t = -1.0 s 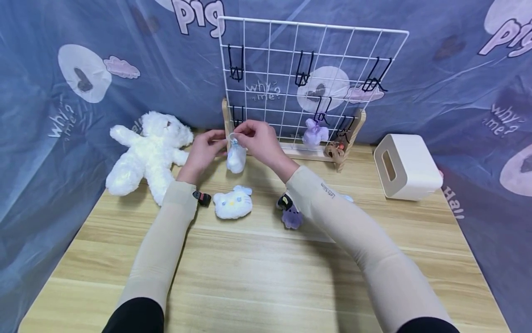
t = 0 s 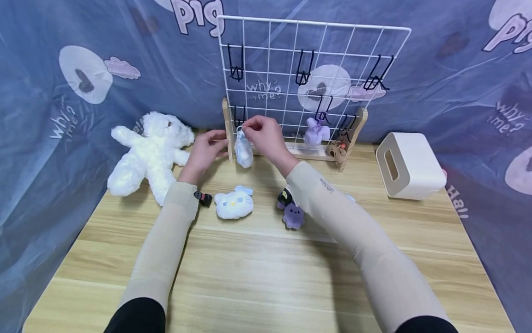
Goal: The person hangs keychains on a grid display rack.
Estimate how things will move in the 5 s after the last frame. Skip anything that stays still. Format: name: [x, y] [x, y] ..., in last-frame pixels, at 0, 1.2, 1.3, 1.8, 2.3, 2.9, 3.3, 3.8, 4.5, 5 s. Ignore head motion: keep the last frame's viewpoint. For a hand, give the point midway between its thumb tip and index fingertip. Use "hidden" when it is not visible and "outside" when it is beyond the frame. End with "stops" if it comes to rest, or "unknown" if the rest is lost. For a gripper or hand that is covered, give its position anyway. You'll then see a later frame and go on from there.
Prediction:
right hand: [247, 126] [250, 123] [250, 123] [250, 124] [260, 129] [275, 136] [291, 146] [327, 163] [343, 178] [342, 194]

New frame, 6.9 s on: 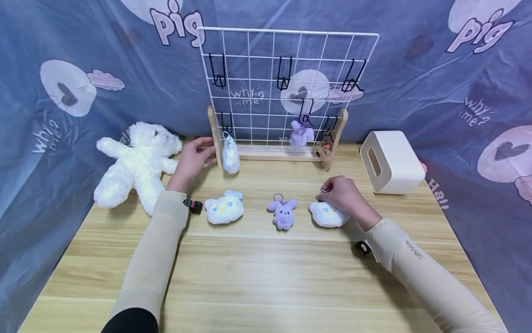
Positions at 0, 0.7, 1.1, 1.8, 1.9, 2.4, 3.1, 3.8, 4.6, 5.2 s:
white cat plush keychain: [328, 215] [330, 213] [329, 211] [329, 201] [329, 198] [334, 188] [337, 175] [340, 159] [348, 134] [351, 123]
right hand: [326, 196] [329, 186] [333, 183] [342, 176] [343, 176] [348, 168] [358, 151] [364, 133] [374, 104] [376, 89]

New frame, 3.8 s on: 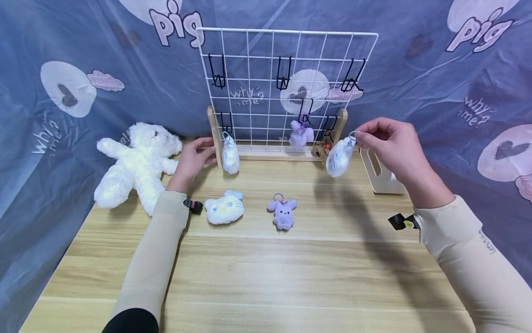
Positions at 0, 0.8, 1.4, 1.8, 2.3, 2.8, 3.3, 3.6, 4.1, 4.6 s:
white cat plush keychain: [339, 159] [347, 134] [350, 123] [348, 120] [345, 119] stops
right hand: [364, 133] [373, 104] [375, 88] [373, 86] [366, 82] [363, 79] [362, 78] [363, 79] [368, 86] [368, 104]

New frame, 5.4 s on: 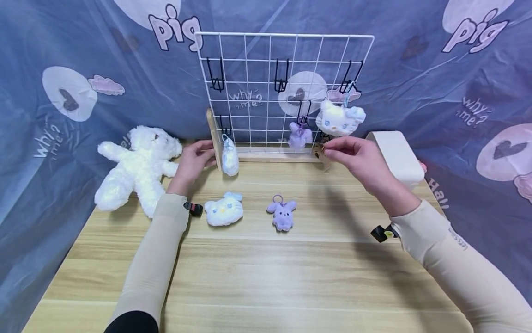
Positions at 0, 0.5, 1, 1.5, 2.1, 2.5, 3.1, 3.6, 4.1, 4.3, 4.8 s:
right hand: [331, 149] [313, 166] [297, 185] [289, 192] [282, 197] [281, 198] [281, 201] [282, 200] [283, 198] [282, 197] [280, 191]

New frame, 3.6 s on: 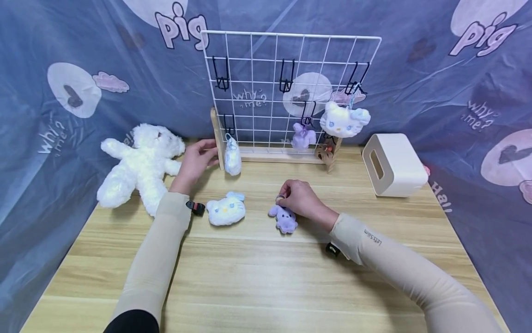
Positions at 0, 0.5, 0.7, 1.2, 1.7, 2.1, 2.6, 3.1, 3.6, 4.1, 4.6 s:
purple bunny plush keychain: [284, 218] [285, 218] [285, 218] [283, 216] [280, 208] [281, 200] [281, 187] [281, 177] [280, 169] [279, 154] [282, 142]
right hand: [285, 200] [285, 199] [285, 197] [283, 192] [285, 186] [286, 181] [286, 173] [286, 162] [286, 150] [289, 135] [292, 116]

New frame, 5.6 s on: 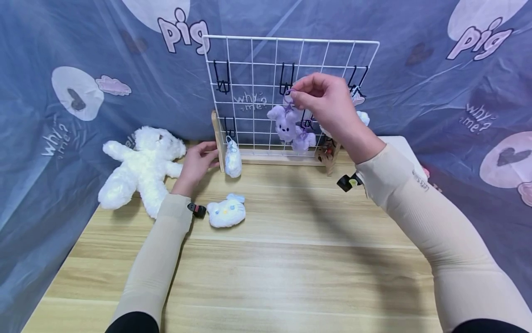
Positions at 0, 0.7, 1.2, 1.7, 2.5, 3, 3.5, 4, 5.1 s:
purple bunny plush keychain: [284, 124] [286, 120] [285, 117] [284, 114] stops
right hand: [297, 92] [296, 90] [295, 87] [296, 85] [296, 83] [300, 90] [289, 118] [272, 147] [243, 184]

